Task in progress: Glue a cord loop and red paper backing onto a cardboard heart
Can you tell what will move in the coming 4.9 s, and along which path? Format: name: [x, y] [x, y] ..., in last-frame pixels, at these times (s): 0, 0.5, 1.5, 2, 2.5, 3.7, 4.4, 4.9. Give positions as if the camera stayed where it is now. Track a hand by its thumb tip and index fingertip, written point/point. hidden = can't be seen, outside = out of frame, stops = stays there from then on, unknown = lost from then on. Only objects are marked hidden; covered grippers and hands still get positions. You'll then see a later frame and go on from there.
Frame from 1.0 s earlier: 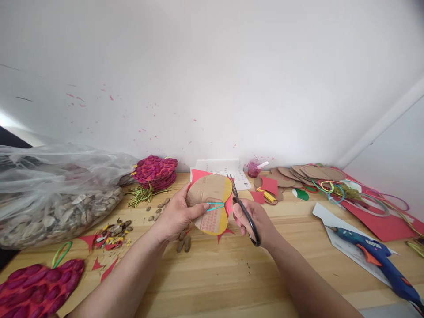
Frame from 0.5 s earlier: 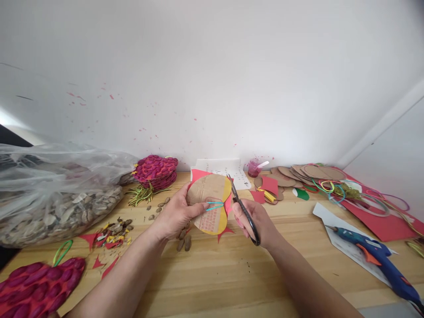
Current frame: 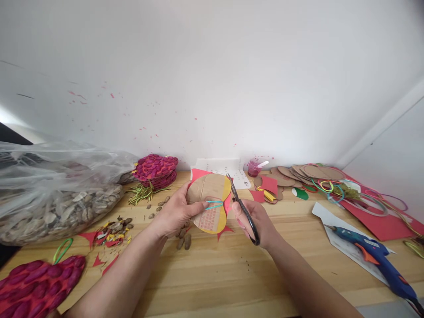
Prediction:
cardboard heart with cord loop and red backing: [209, 202] [207, 202] [201, 207] [199, 209] [204, 212] [195, 186] [205, 203] [204, 206]
black scissors: [242, 208] [241, 210] [240, 214] [242, 214] [243, 203] [239, 214] [248, 245] [248, 249]
left hand: [212, 203]/[207, 184] [208, 203]/[205, 185] [199, 209]/[201, 187] [198, 211]/[200, 189] [201, 214]/[204, 189] [192, 182]/[188, 174] [205, 197]/[203, 189] [206, 200]/[204, 192]
right hand: [231, 204]/[245, 217] [229, 206]/[245, 220] [226, 213]/[242, 223] [229, 219]/[249, 222] [230, 207]/[236, 218] [230, 216]/[241, 229] [235, 258]/[253, 249] [235, 259]/[253, 250]

